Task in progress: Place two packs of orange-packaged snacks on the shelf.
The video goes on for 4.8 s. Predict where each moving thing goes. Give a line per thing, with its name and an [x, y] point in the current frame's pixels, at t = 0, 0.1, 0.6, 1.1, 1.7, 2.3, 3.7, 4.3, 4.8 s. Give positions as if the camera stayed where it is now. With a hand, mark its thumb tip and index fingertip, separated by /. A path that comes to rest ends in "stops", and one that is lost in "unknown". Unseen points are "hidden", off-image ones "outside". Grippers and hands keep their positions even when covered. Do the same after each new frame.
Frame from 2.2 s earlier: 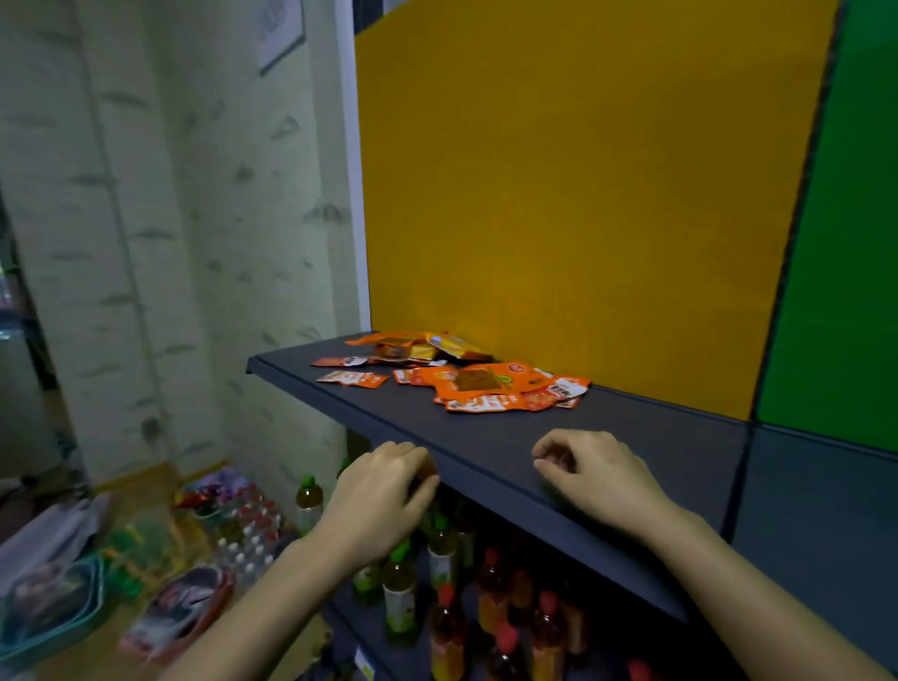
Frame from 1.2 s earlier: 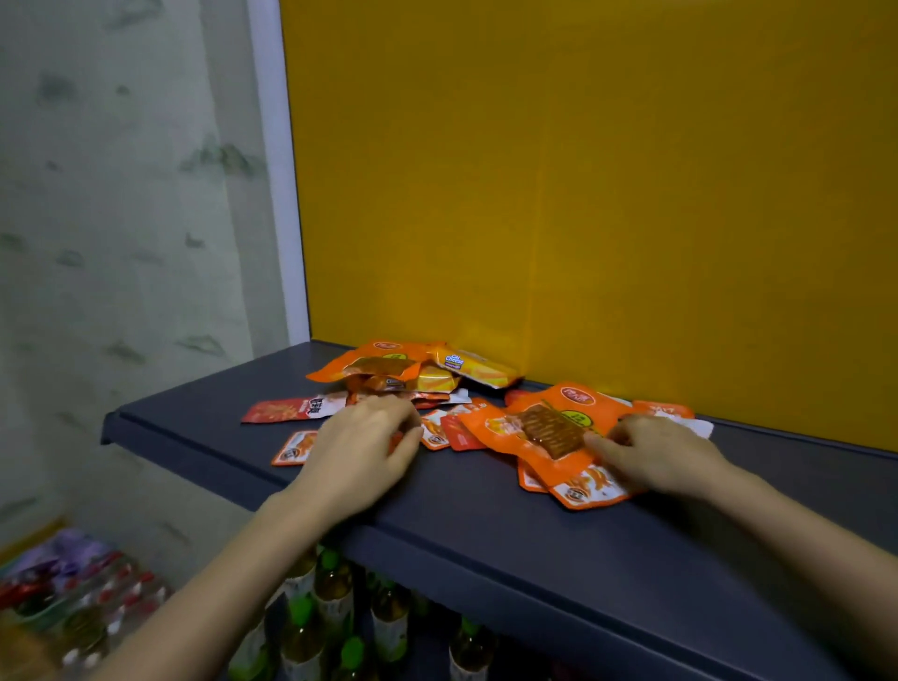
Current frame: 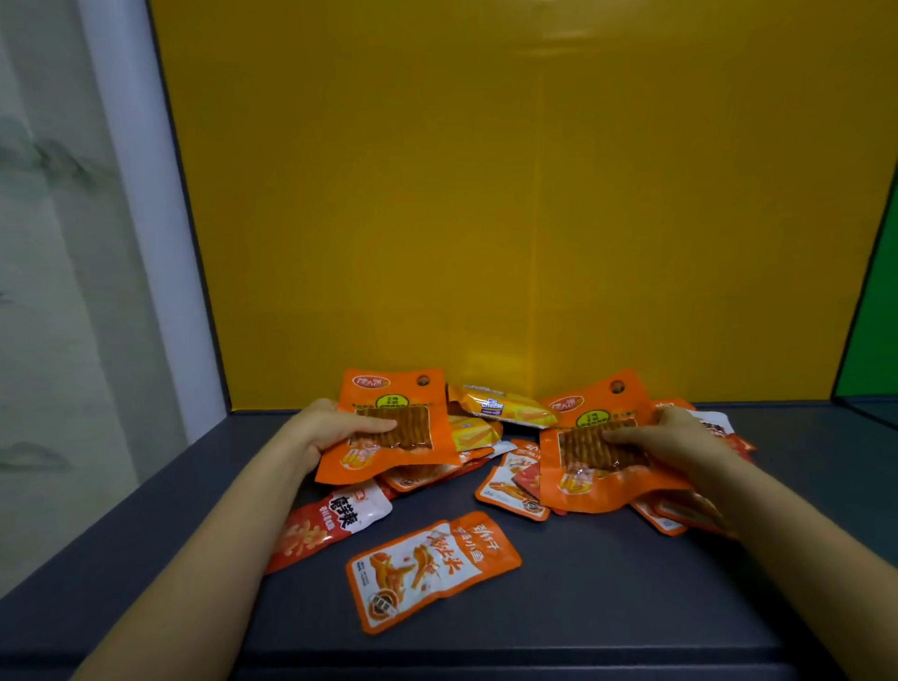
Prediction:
large orange spicy-strip pack: [600, 447] [601, 440] [772, 420] outside hidden hidden outside outside outside
large orange spicy-strip pack: [391, 425] [386, 419] [492, 355] outside outside outside outside outside outside
left hand: [397, 429]/[379, 425] [386, 424]/[370, 416] [492, 352]/[494, 338] outside outside outside outside outside outside
right hand: [598, 434]/[612, 433] [604, 426]/[610, 426] [777, 406]/[779, 406] outside unknown

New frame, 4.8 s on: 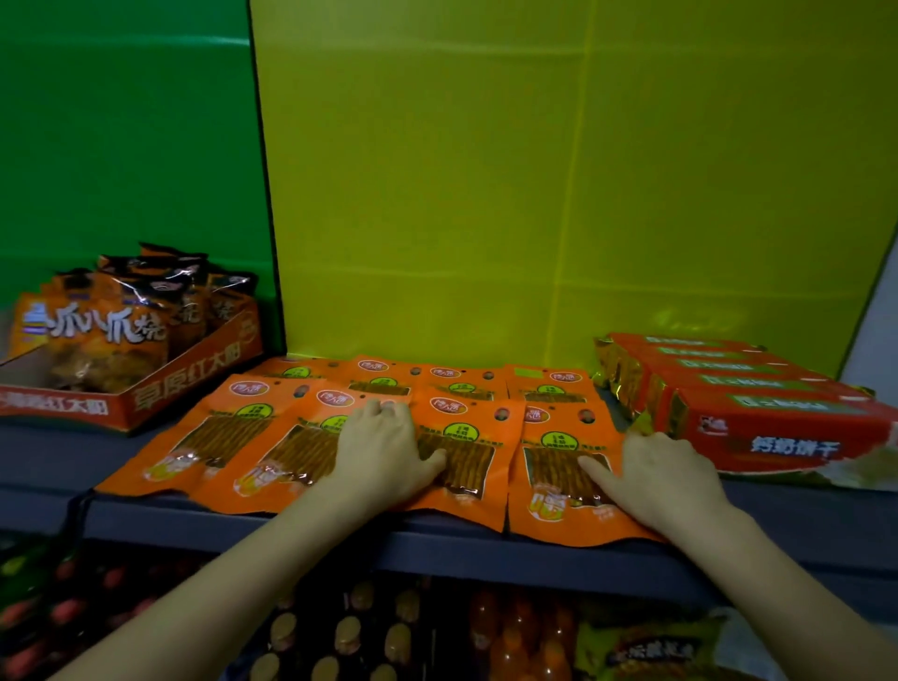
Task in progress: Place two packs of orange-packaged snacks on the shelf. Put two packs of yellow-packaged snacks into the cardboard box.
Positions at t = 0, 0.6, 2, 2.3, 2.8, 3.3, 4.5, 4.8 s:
large orange spicy-strip pack: [572, 472] [553, 473] hidden hidden hidden hidden hidden hidden
large orange spicy-strip pack: [457, 461] [456, 442] hidden hidden hidden hidden hidden hidden
left hand: [450, 438]/[401, 405] [210, 447]/[184, 468] outside outside outside outside outside outside
right hand: [577, 445]/[621, 447] [278, 430]/[276, 393] outside outside outside outside outside outside

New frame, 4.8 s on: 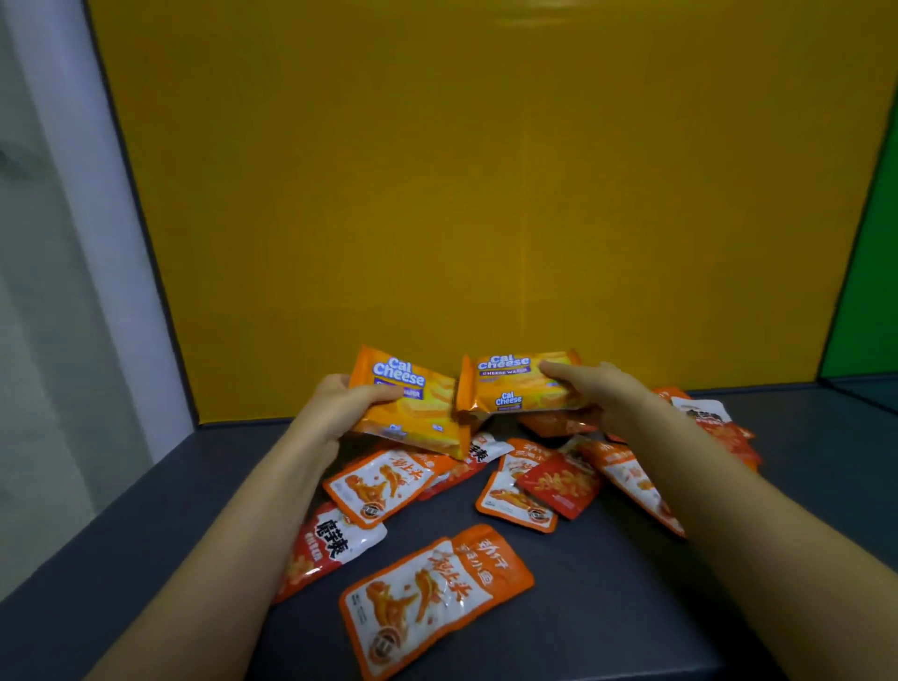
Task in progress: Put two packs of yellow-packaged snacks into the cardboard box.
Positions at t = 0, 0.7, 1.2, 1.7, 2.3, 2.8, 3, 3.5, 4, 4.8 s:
yellow Cal Cheese wafer pack: [411, 402] [892, 405] outside outside outside outside outside outside outside hidden
yellow Cal Cheese wafer pack: [519, 383] outside outside outside outside outside outside outside outside outside
left hand: [406, 389]/[389, 387] [879, 385]/[857, 391] outside outside outside outside outside outside outside outside
right hand: [533, 362]/[569, 371] outside outside outside outside outside outside outside outside outside

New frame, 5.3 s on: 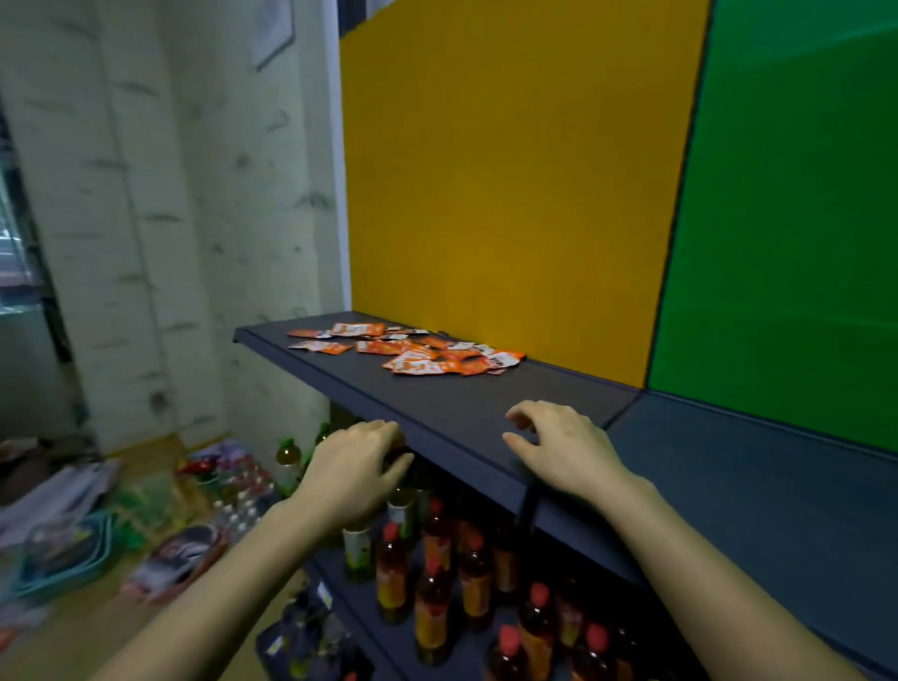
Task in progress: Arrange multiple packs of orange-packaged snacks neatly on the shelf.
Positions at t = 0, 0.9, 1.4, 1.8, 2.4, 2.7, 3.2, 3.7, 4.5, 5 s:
bunch of small orange-and-white sachets: [320, 347] [320, 347] [327, 342] [325, 351] [351, 327] [361, 335] [356, 314] [407, 361] [406, 357] [372, 341]
small orange-and-white sachet: [421, 366] [421, 366] [423, 362] [427, 364] [426, 361] [426, 361] [435, 358] [444, 361] [438, 357] [438, 355]
left hand: [417, 442]/[405, 430] [332, 343]/[333, 338] [323, 337]/[340, 338] [321, 350]/[342, 337] [355, 323]/[358, 315] [363, 332]/[365, 316] [362, 301]/[362, 301] [411, 338]/[416, 340] [411, 344]/[416, 332] [376, 335]/[379, 332]
right hand: [500, 423]/[503, 405] [424, 366]/[443, 384] [410, 348]/[437, 369] [403, 357]/[440, 363] [408, 350]/[444, 352] [407, 347]/[448, 349] [422, 345]/[448, 344] [431, 347]/[452, 350] [426, 341]/[445, 345] [425, 339]/[447, 343]

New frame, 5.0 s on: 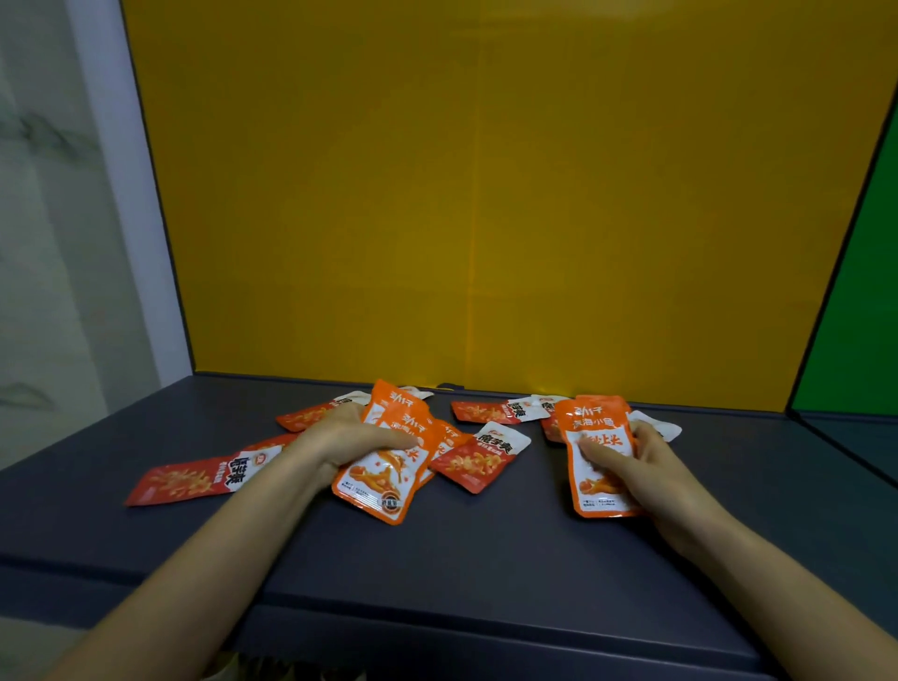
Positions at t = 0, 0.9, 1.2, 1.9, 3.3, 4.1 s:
bunch of small orange-and-white sachets: [389, 455] [393, 426] [509, 408] [611, 408] [691, 375] outside
small orange-and-white sachet: [600, 458] [641, 462] [733, 436] [728, 426] [864, 440] outside
left hand: [421, 445]/[406, 433] [421, 422]/[416, 407] [533, 393]/[525, 381] [644, 400]/[613, 392] [713, 367]/[704, 358] outside
right hand: [574, 435]/[586, 426] [616, 441]/[632, 428] [703, 421]/[715, 409] [686, 413]/[698, 401] [816, 425]/[831, 412] outside

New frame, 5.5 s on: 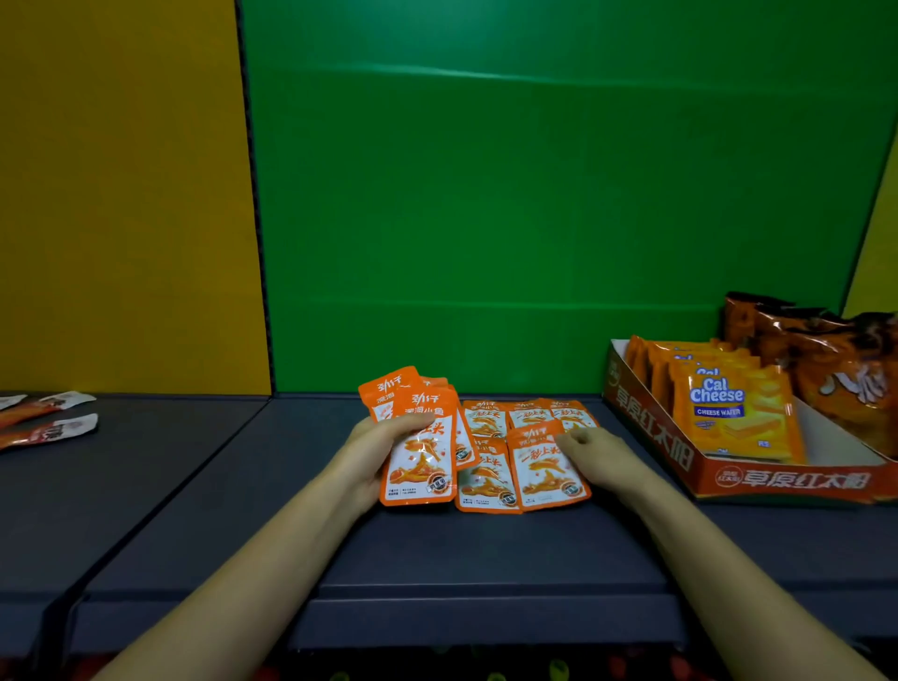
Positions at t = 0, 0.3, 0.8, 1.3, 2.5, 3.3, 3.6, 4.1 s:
bunch of small orange-and-white sachets: [418, 442] [418, 444] [426, 445] [421, 424] [424, 430] [432, 428] stops
small orange-and-white sachet: [544, 466] [546, 472] [552, 473] [560, 476] stops
small orange-and-white sachet: hidden hidden hidden [435, 445] [600, 476] [597, 463] stops
small orange-and-white sachet: hidden hidden hidden hidden hidden [543, 447] [614, 519] [632, 525]
left hand: [439, 421]/[436, 421] [440, 421]/[436, 421] [450, 427]/[442, 419] [432, 388]/[444, 410] [433, 403]/[439, 422] stops
right hand: [555, 430]/[561, 462] [561, 435]/[574, 464] [456, 414]/[479, 454] [433, 433]/[462, 438] [625, 446]/[633, 438] [564, 420]/[576, 467] [625, 489]/[638, 537] [642, 491]/[666, 512]

